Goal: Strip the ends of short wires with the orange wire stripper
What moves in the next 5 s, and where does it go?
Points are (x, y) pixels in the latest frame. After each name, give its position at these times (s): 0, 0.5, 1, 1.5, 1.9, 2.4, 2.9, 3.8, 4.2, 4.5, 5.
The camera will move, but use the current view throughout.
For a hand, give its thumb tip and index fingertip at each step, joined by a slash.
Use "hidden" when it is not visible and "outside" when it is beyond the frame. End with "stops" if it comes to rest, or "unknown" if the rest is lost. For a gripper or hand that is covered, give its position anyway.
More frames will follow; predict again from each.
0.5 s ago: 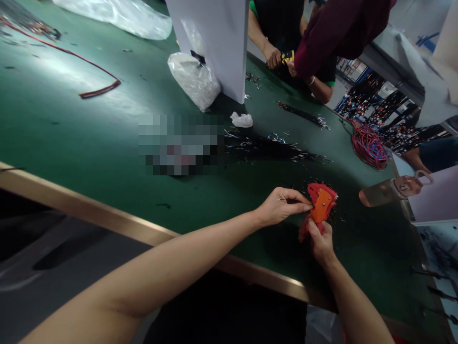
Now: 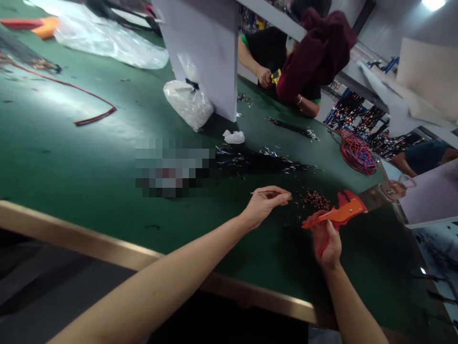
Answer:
orange wire stripper: (339, 214) (328, 208) (313, 211) (320, 211) (309, 221) (303, 223) (311, 216) stops
short black wire: (272, 192) (274, 187) (280, 196) (281, 194) (290, 211) (287, 208) (278, 189) (274, 184) stops
left hand: (293, 197)/(289, 196) (288, 190)/(279, 185) (294, 200)/(283, 197) (296, 201)/(288, 204) (302, 216)/(297, 216) (301, 216)/(295, 214) (291, 194)/(286, 193) (287, 188)/(282, 189) stops
right hand: (327, 220)/(320, 216) (313, 218)/(315, 211) (304, 226)/(308, 214) (307, 223)/(310, 215) (297, 236)/(297, 220) (293, 238)/(294, 221) (303, 233)/(295, 226) (303, 236)/(294, 228) (303, 235)/(294, 230) (301, 236)/(294, 231) (301, 236)/(294, 236)

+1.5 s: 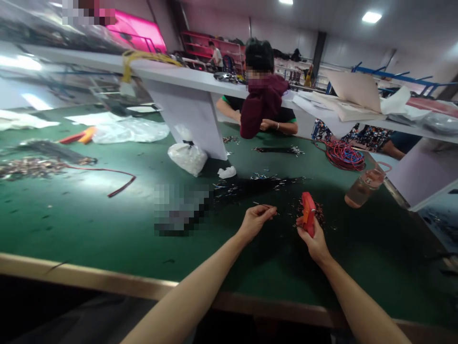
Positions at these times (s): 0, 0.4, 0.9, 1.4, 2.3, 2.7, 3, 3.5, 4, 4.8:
orange wire stripper: (308, 213) (299, 225) (294, 228) (298, 220) (295, 222) (296, 222) (296, 222) (295, 223) (296, 225) (299, 219)
short black wire: (266, 207) (277, 219) (274, 218) (263, 203) (257, 200) stops
left hand: (279, 209)/(276, 214) (288, 221)/(286, 223) (285, 221)/(284, 221) (273, 204)/(272, 205) (267, 200)/(266, 202) stops
right hand: (298, 227)/(300, 219) (289, 241)/(289, 227) (286, 243)/(285, 229) (292, 236)/(288, 232) (291, 238)/(286, 234) (291, 237)/(286, 236) (290, 239)/(286, 237) (289, 239)/(286, 241) (289, 241)/(288, 246) (288, 237)/(288, 240)

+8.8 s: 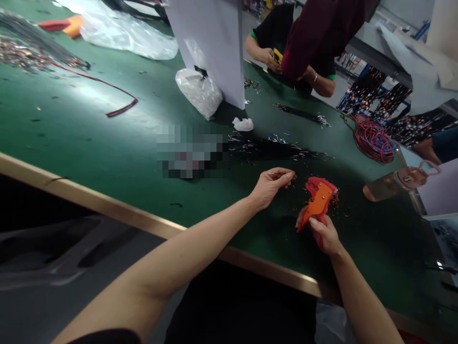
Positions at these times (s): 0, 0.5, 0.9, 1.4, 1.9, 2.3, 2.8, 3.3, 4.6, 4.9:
orange wire stripper: (318, 202) (315, 203) (312, 205) (314, 205) (314, 203) (315, 203) (309, 202) (312, 202) (311, 201) (319, 201)
right hand: (310, 219)/(302, 215) (307, 224)/(299, 218) (303, 225)/(298, 221) (303, 222)/(302, 228) (304, 224)/(296, 215) (306, 224)/(297, 213) (302, 220)/(295, 217) (305, 219)/(299, 218) (302, 217)/(306, 231) (311, 219)/(304, 218)

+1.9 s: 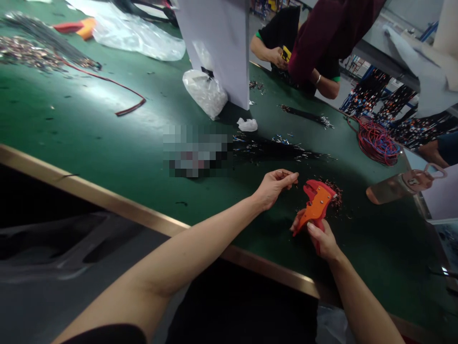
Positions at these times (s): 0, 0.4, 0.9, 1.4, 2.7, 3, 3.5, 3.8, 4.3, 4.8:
orange wire stripper: (317, 204) (318, 205) (312, 203) (315, 204) (314, 202) (323, 202) (332, 198) (307, 204) (307, 215) (308, 215)
short black wire: (288, 175) (289, 175) (288, 174) (286, 174) (288, 176) (287, 173) (289, 177) (288, 176) (301, 196) (305, 202)
left hand: (301, 175)/(293, 179) (300, 175)/(292, 179) (300, 174)/(294, 177) (300, 174)/(294, 177) (301, 177)/(295, 180) (299, 174)/(293, 178) (302, 180)/(295, 181) (300, 178)/(293, 181) (310, 199)/(305, 201) (313, 202)/(308, 205)
right hand: (307, 225)/(298, 216) (309, 225)/(299, 214) (304, 221)/(297, 218) (308, 220)/(302, 219) (304, 218)/(308, 232) (314, 220)/(306, 219) (318, 213)/(317, 204) (309, 215)/(314, 203) (317, 213)/(313, 207) (319, 212)/(315, 216)

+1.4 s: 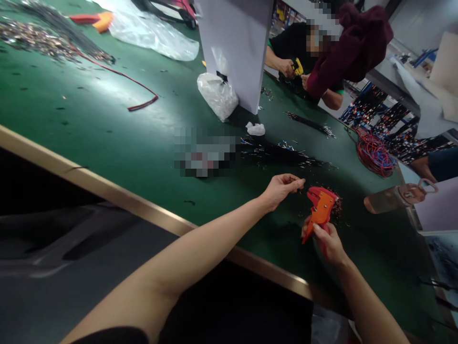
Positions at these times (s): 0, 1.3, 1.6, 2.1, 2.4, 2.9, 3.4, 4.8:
orange wire stripper: (321, 210) (318, 208) (328, 209) (336, 206) (309, 210) (312, 220) (313, 220) (317, 204)
short black wire: (294, 181) (295, 182) (294, 179) (296, 183) (296, 182) (307, 203) (309, 208) (287, 172)
left hand: (308, 181)/(300, 184) (309, 184)/(302, 187) (307, 181)/(300, 185) (309, 187)/(302, 188) (308, 186)/(300, 187) (316, 206)/(310, 208) (318, 209)/(312, 211) (297, 171)/(293, 177)
right hand: (313, 226)/(306, 224) (309, 224)/(311, 238) (318, 226)/(310, 225) (322, 219)/(320, 211) (310, 221)/(316, 209) (320, 219)/(317, 214) (323, 219)/(318, 222) (320, 219)/(319, 207)

